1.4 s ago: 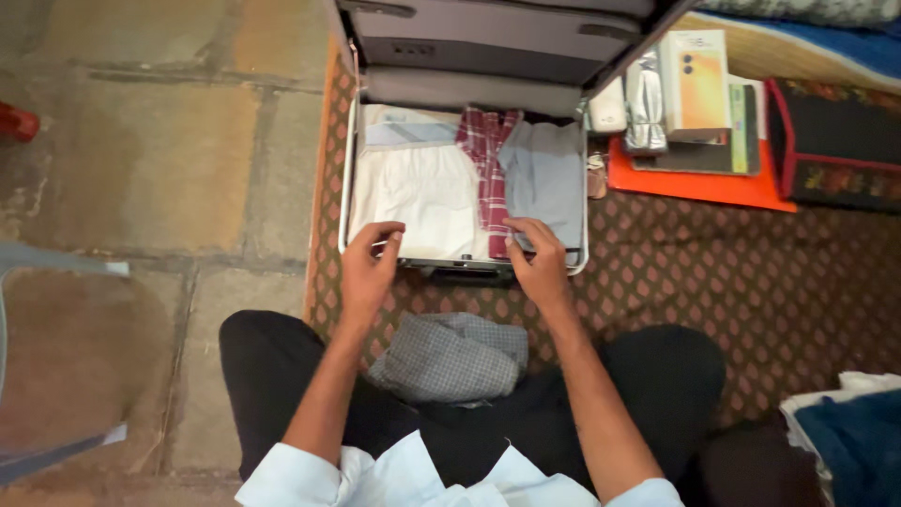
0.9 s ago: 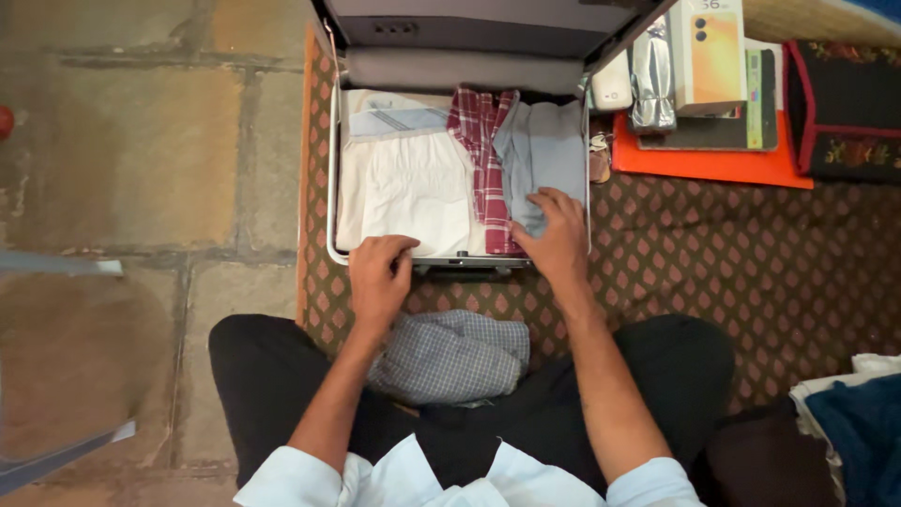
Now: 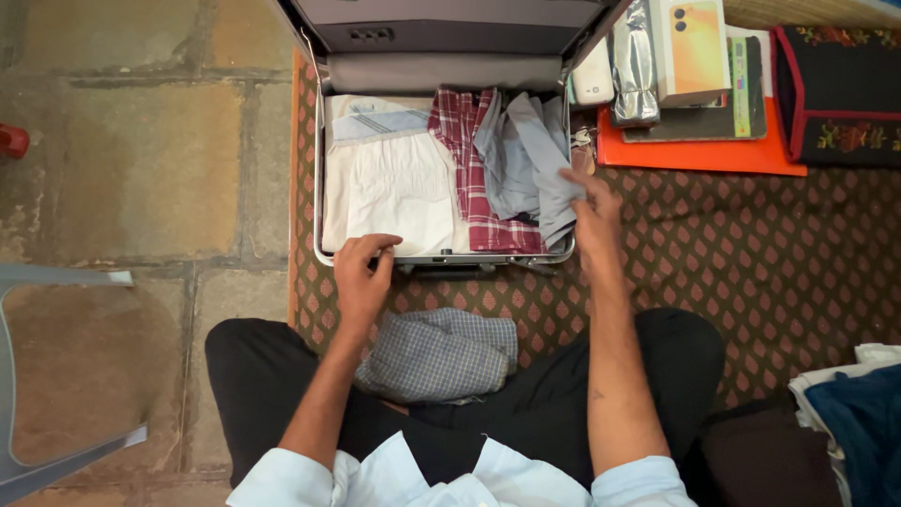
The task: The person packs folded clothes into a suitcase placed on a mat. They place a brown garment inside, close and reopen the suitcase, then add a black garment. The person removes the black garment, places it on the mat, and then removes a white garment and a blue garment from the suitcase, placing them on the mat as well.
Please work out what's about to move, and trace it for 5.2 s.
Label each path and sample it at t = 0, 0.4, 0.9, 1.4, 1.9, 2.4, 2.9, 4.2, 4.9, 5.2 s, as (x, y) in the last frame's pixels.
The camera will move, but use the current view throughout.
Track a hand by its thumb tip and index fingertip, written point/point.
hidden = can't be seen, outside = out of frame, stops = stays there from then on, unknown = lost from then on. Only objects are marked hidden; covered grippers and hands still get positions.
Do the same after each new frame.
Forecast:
light grey-blue folded garment: (528, 166) (526, 161) (524, 142) (573, 141) (599, 189) (590, 237) (666, 381) outside outside outside
left hand: (390, 248)/(397, 242) (401, 247)/(408, 238) (529, 148)/(519, 146) (609, 149)/(620, 90) (650, 324)/(656, 313) (599, 290)/(612, 292) (637, 337)/(657, 340) outside (574, 204)/(631, 195) (438, 178)/(489, 150)
right hand: (577, 206)/(566, 178) (566, 198)/(550, 166) (526, 214)/(522, 188) (584, 183)/(595, 146) (606, 213)/(598, 185) (640, 258)/(623, 229) (801, 473)/(784, 429) outside (788, 310)/(803, 276) (692, 212)/(684, 173)

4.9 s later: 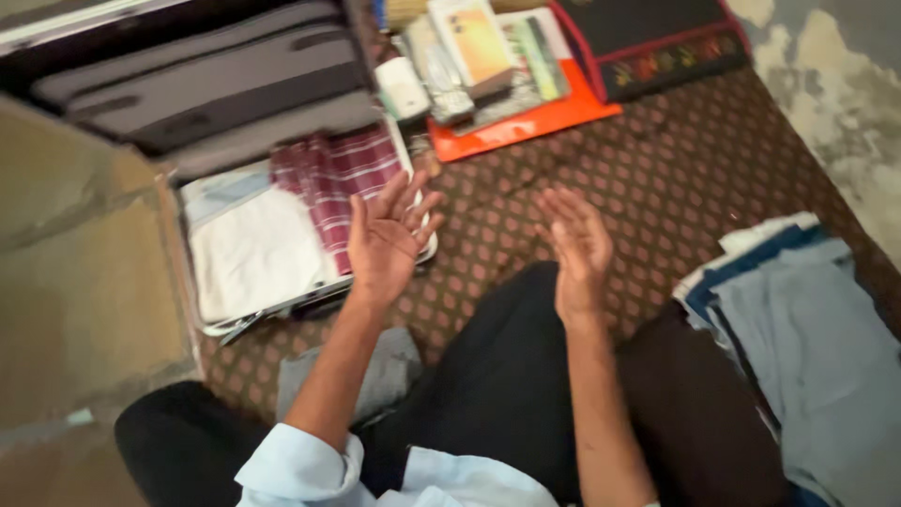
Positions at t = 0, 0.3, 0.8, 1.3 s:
red plaid garment: (345, 180) (345, 180) (345, 180) (378, 181)
left hand: (353, 197)/(407, 174) (226, 214)/(270, 176) (231, 219)/(274, 195) (313, 195)/(305, 188)
right hand: (558, 225)/(563, 192) (438, 169)/(428, 140) (339, 213)/(350, 171) (353, 229)/(348, 184)

